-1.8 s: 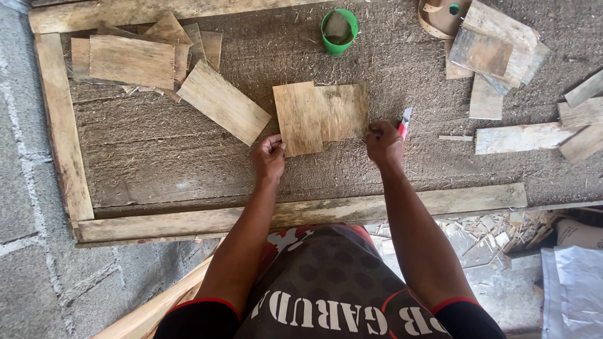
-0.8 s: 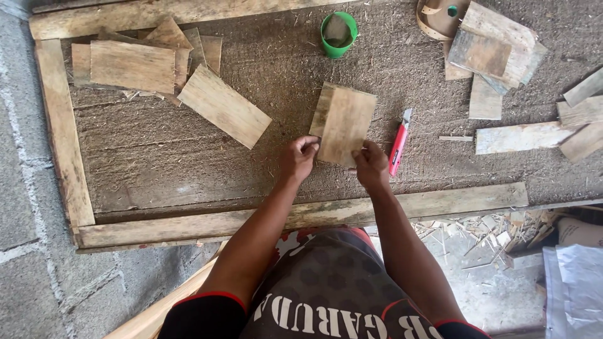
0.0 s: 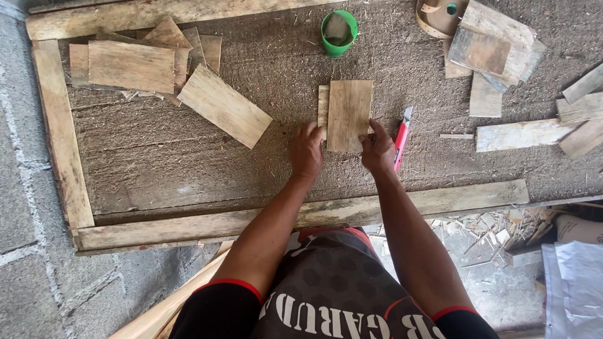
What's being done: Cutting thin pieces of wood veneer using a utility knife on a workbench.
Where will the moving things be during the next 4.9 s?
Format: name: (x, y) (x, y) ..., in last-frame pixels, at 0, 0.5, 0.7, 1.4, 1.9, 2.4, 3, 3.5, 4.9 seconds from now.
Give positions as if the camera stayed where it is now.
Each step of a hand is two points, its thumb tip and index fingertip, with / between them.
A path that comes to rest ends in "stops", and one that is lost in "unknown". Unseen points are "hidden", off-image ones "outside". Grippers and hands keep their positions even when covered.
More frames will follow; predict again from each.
left hand: (314, 134)/(321, 125) (318, 134)/(328, 124) (314, 137)/(326, 123) (328, 150)/(323, 118) (312, 135)/(310, 114) (313, 143)/(306, 121) (319, 147)/(314, 127) (329, 148)/(331, 125) (311, 131)/(306, 115)
right hand: (363, 136)/(372, 120) (355, 142)/(368, 124) (364, 140)/(367, 129) (353, 147)/(367, 130) (351, 149)/(368, 127) (352, 150)/(368, 127) (355, 148)/(369, 127) stops

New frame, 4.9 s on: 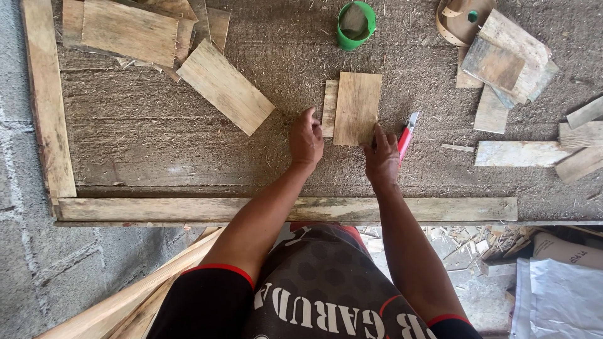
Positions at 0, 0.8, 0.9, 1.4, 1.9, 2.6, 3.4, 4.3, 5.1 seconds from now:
red utility knife: (405, 142) (405, 142) (405, 142) (405, 142) (405, 142) (405, 142) (401, 144) (376, 106) (374, 117)
left hand: (316, 124)/(313, 107) (339, 140)/(337, 120) (337, 142)/(337, 121) (337, 143)/(337, 122) (322, 127)/(339, 115) (334, 121)/(350, 98) (351, 119)/(365, 102) (353, 125)/(369, 94) (354, 130)/(367, 92)
right hand: (363, 145)/(376, 124) (362, 145)/(375, 123) (362, 144)/(373, 123) (364, 144)/(374, 123) (365, 145)/(375, 124) (366, 145)/(374, 124) (389, 151)/(414, 139) (381, 118)/(381, 96) (381, 125)/(377, 110)

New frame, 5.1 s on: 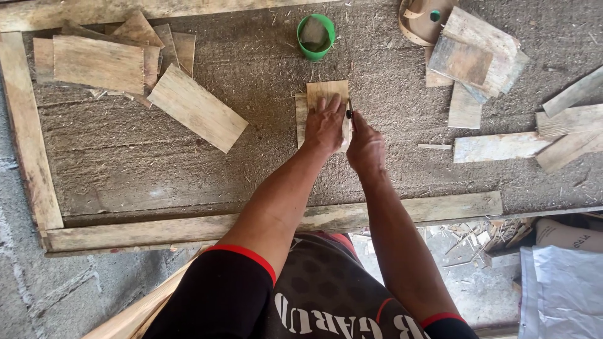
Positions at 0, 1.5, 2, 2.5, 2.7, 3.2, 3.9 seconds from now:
red utility knife: (351, 121) (354, 155) (359, 164) (354, 108) (353, 110) (353, 122) (353, 143)
right hand: (360, 128)/(355, 112) (360, 164)/(357, 151) (365, 172)/(361, 159) (360, 113)/(356, 103) (359, 112)/(355, 102) (361, 127)/(354, 117) (359, 149)/(354, 138)

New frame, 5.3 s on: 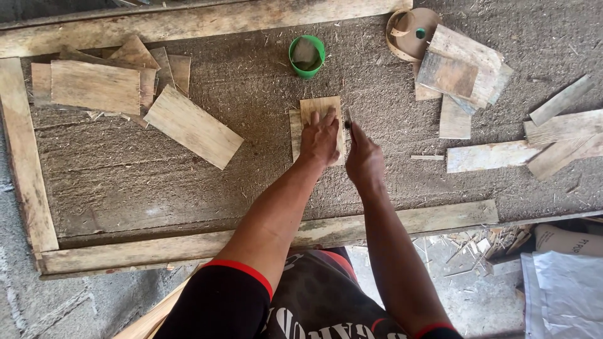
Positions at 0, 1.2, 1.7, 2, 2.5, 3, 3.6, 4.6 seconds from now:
red utility knife: (351, 131) (346, 152) (347, 177) (356, 162) (345, 119) (344, 138) (348, 166) (345, 118)
right hand: (355, 132)/(350, 123) (354, 158)/(347, 148) (356, 188)/(349, 171) (361, 168)/(356, 160) (352, 122)/(349, 113) (353, 146)/(345, 134) (356, 175)/(349, 162) (353, 122)/(347, 115)

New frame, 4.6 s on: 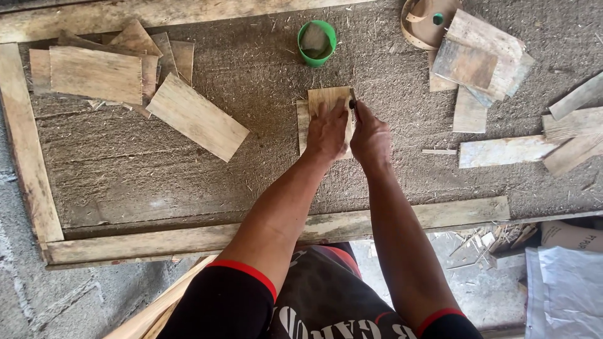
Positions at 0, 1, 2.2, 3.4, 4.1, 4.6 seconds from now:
rectangular tan veneer piece: (331, 121) (332, 123) (332, 125) (334, 123) (290, 131) (275, 130)
squarish stained veneer piece: (303, 127) (303, 127) (303, 127) (303, 127) (330, 123) (329, 122)
red utility knife: (355, 110) (356, 157) (357, 118) (407, 154) stops
left hand: (336, 147)/(342, 111) (345, 141)/(343, 105) (339, 150)/(345, 109) (352, 155)/(360, 103) (324, 163)/(319, 132) (313, 141)/(307, 126)
right hand: (363, 115)/(357, 107) (364, 167)/(357, 153) (363, 120)/(358, 110) (401, 167)/(406, 137) (374, 137)/(352, 112) (373, 112)/(360, 96)

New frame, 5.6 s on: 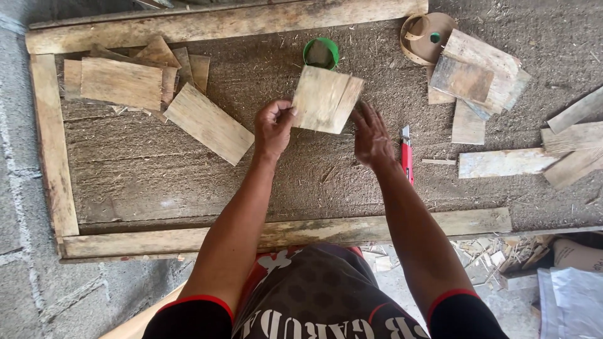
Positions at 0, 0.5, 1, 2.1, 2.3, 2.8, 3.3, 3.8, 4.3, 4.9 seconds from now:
rectangular tan veneer piece: (277, 145) (275, 151) (275, 151) (275, 151) (275, 151) (275, 151) (270, 155) (268, 152) (261, 152) (289, 161)
squarish stained veneer piece: (326, 100) (286, 104) (278, 141) (289, 151) (295, 153) (337, 153) (336, 151) (338, 150) (341, 150) (343, 149)
left hand: (295, 108)/(295, 109) (267, 128)/(265, 127) (259, 161)/(257, 159) (273, 173)/(272, 170) (276, 172)/(275, 168) (313, 166)/(313, 159) (278, 163)/(251, 153) (272, 162)/(268, 158) (269, 163)/(268, 158) (291, 173)/(290, 168)
right hand: (364, 126)/(350, 109) (354, 166)/(360, 142) (336, 155)/(336, 146) (364, 165)/(357, 166) (386, 165)/(384, 165) (522, 253)/(540, 250) (376, 174)/(378, 167) (342, 174)/(369, 145) (362, 159)/(366, 161) (325, 167)/(326, 160)

